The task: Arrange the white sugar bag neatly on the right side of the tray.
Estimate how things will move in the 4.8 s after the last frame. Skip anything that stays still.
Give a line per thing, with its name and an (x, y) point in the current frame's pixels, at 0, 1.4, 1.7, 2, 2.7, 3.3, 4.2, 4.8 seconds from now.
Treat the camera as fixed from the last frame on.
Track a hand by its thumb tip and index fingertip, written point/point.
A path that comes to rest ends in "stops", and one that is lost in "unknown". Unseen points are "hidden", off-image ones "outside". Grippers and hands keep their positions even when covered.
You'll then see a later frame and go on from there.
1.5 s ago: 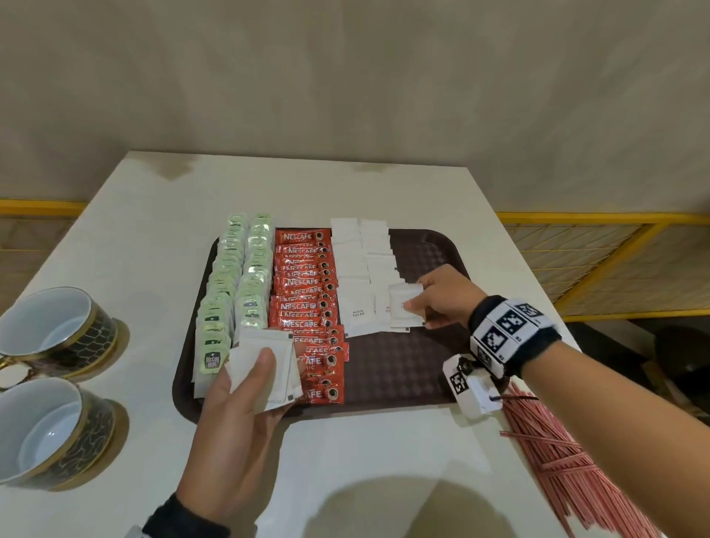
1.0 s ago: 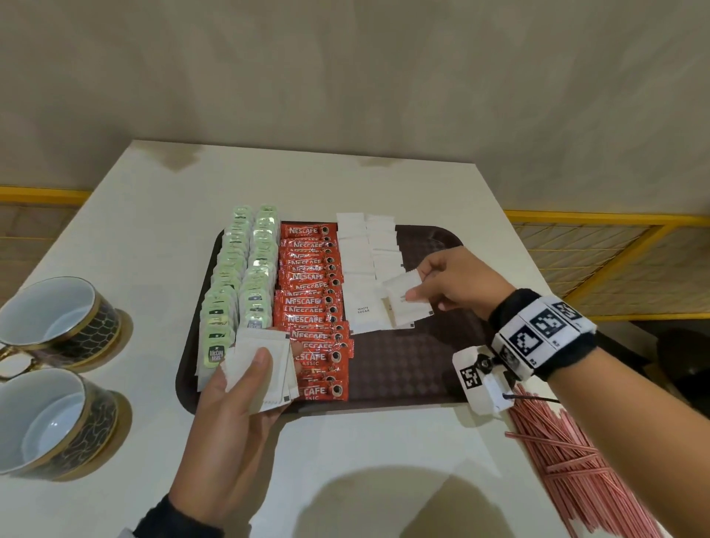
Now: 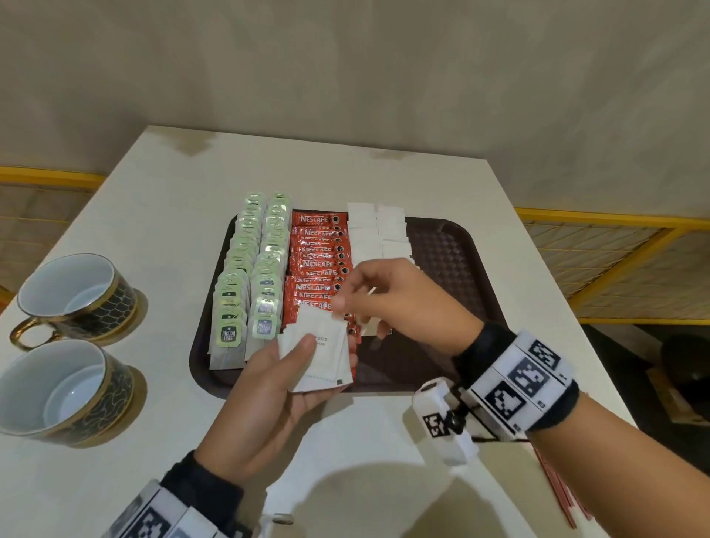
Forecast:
stack of white sugar packets: (316, 355) (323, 364) (328, 354) (334, 354) (317, 378) (295, 370) (311, 374) (327, 377)
white sugar packet: (322, 337) (409, 313) hidden hidden hidden hidden hidden hidden
white sugar packet: hidden hidden (352, 346) (401, 323) (374, 374) (385, 324) (378, 330) (378, 330)
left hand: (315, 336)/(333, 317) (339, 361)/(338, 335) (350, 349)/(349, 322) (337, 353)/(346, 333) (348, 375)/(349, 345) (317, 360)/(316, 341) (318, 363)/(327, 342) (348, 386)/(350, 344)
right hand: (332, 303)/(345, 302) (406, 301)/(411, 287) (356, 343)/(363, 333) (412, 323)/(423, 317) (384, 361)/(379, 351) (390, 315)/(389, 310) (421, 314)/(423, 303) (377, 367)/(372, 355)

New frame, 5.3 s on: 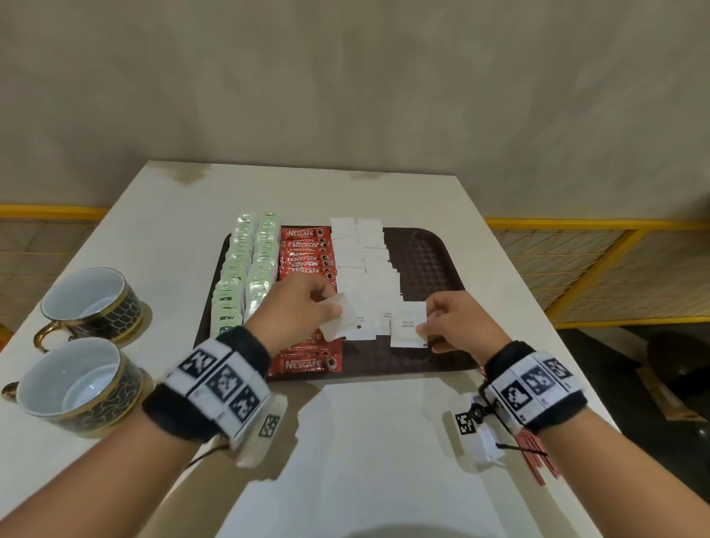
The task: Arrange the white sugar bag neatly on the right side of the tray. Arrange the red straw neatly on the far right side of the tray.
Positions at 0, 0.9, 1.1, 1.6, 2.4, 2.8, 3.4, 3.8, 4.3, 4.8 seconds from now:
white sugar packet: (408, 324) (395, 331) stops
white sugar packet: (338, 316) (363, 339) stops
bundle of red straws: (535, 455) (535, 455) (535, 455) (535, 455) (535, 455) (535, 455) (535, 455) (535, 455) (535, 455) (549, 422)
left hand: (340, 304)/(338, 309) (365, 325)/(368, 311) (361, 312)/(365, 293) (298, 315)/(311, 311) (252, 369)/(264, 367) (299, 380)/(312, 349) (308, 397)/(307, 350) (312, 393)/(305, 351) (264, 385)/(281, 357) (391, 388)/(399, 362)
right hand: (420, 329)/(427, 323) (406, 333)/(413, 330) (410, 299)/(414, 304) (402, 274)/(403, 283) (343, 291)/(330, 282) (331, 320)/(325, 318) (329, 317)/(317, 323) (330, 322)/(318, 314) (423, 367)/(412, 372) (515, 426)/(567, 402)

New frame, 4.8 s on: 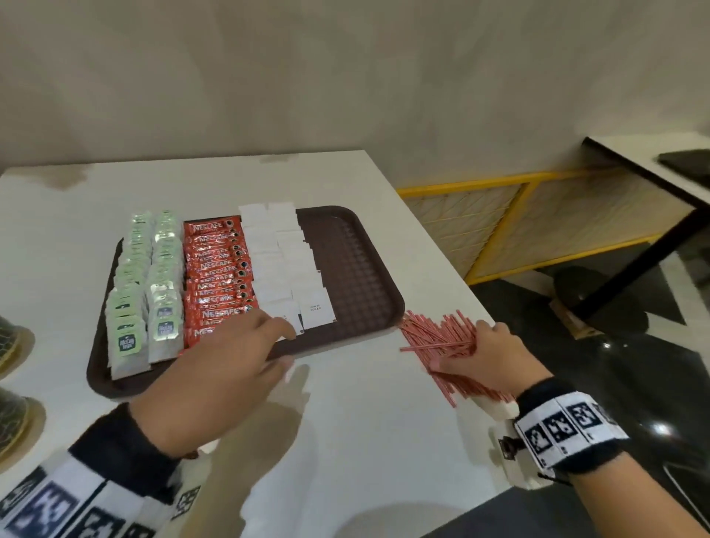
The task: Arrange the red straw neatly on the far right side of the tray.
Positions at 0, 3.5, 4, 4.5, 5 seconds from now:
bundle of red straws: (453, 353) outside outside outside outside
small bunch of red straws: hidden (461, 407) (434, 360) (419, 352) (423, 347)
left hand: (299, 351)/(306, 327) (309, 426)/(310, 472) (282, 448)/(291, 517) (287, 449)/(295, 507) (285, 395)/(289, 442)
right hand: (428, 364)/(472, 335) (311, 508)/(318, 445) (409, 352)/(448, 325) (422, 348)/(424, 343) (423, 357)/(431, 340)

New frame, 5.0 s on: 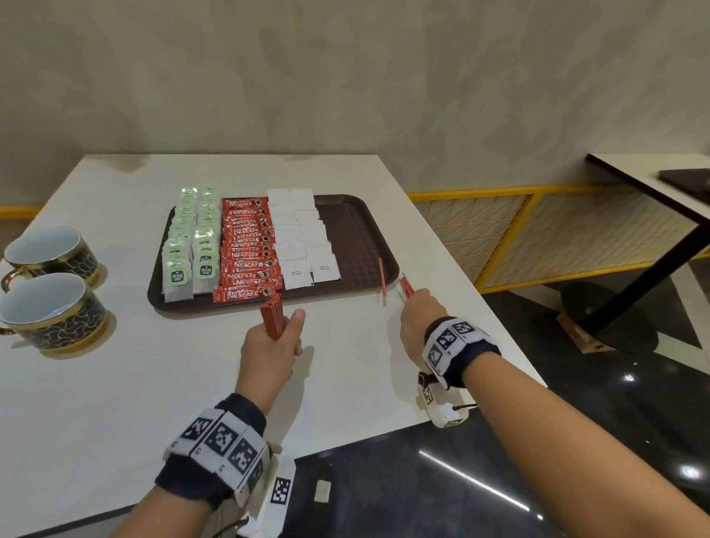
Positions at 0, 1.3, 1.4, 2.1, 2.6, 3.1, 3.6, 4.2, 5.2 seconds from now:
bundle of red straws: (273, 322) (252, 293) (246, 279) (299, 262) (256, 228) (266, 248) (264, 261) (283, 282) (287, 275)
single red straw: (383, 278) (383, 278) (383, 278) (383, 278) (382, 269) (381, 260) hidden hidden hidden
left hand: (296, 306)/(296, 339) (248, 242)/(262, 268) (243, 225)/(263, 243) (325, 245)/(315, 275) (284, 219)/(282, 248) (291, 244)/(282, 270) (297, 268)/(289, 285) (298, 300)/(309, 297) (301, 290)/(304, 283)
right hand: (411, 310)/(419, 300) (289, 329)/(280, 349) (299, 324)/(269, 369) (305, 288)/(280, 283) (348, 236)/(341, 249) (374, 289)/(376, 289) (271, 309)/(283, 318) (287, 279)/(277, 256) (288, 267)/(284, 219)

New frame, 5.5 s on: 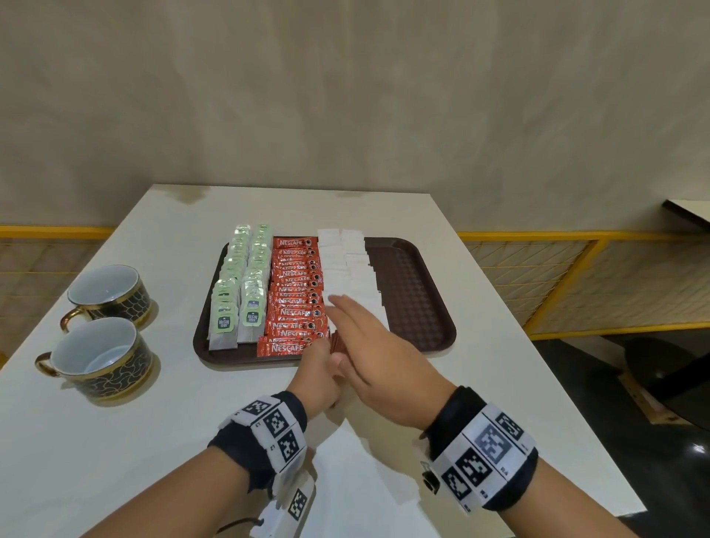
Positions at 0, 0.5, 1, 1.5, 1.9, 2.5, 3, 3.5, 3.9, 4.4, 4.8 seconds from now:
bundle of red straws: (336, 344) (338, 328) (317, 284) (410, 255) (408, 273) (399, 266) (403, 273) (405, 273) (405, 271) (402, 257) (401, 260)
left hand: (342, 366)/(347, 362) (347, 362)/(349, 369) (341, 319)/(350, 313) (348, 335)/(338, 318) (344, 340)/(339, 331) (332, 345)/(330, 334) (336, 341)/(334, 337) (340, 332)/(344, 311) (337, 334)/(341, 323) (330, 330)/(334, 319) (337, 331)/(340, 320)
right hand: (333, 350)/(323, 300) (325, 331)/(347, 289) (316, 275)/(310, 295) (397, 242)/(399, 256) (396, 266)/(404, 263) (400, 296)/(395, 245) (401, 255)/(394, 251) (401, 253)/(387, 256) (385, 257)/(375, 260) (406, 278)/(408, 288) (414, 295)/(418, 305)

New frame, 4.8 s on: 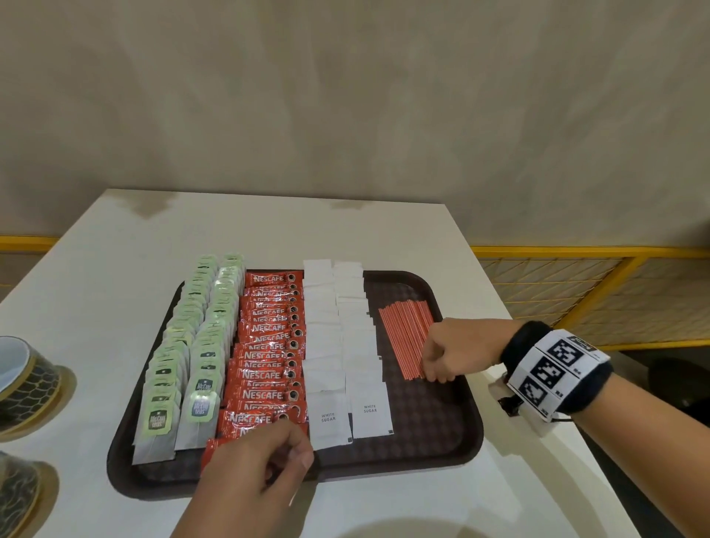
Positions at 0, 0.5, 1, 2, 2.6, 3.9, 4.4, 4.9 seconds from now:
left hand: (314, 456)/(318, 448) (286, 457)/(284, 470) (296, 376)/(309, 373) (286, 320)/(307, 316) (302, 281)/(304, 283) (311, 259)/(314, 254) (311, 265)/(318, 260) (301, 272)/(308, 276)
right hand: (427, 371)/(431, 381) (400, 355)/(396, 355) (378, 372)/(384, 379) (395, 321)/(385, 329) (368, 284)/(369, 286) (356, 262)/(348, 257) (359, 266)/(348, 266) (371, 284)/(374, 283)

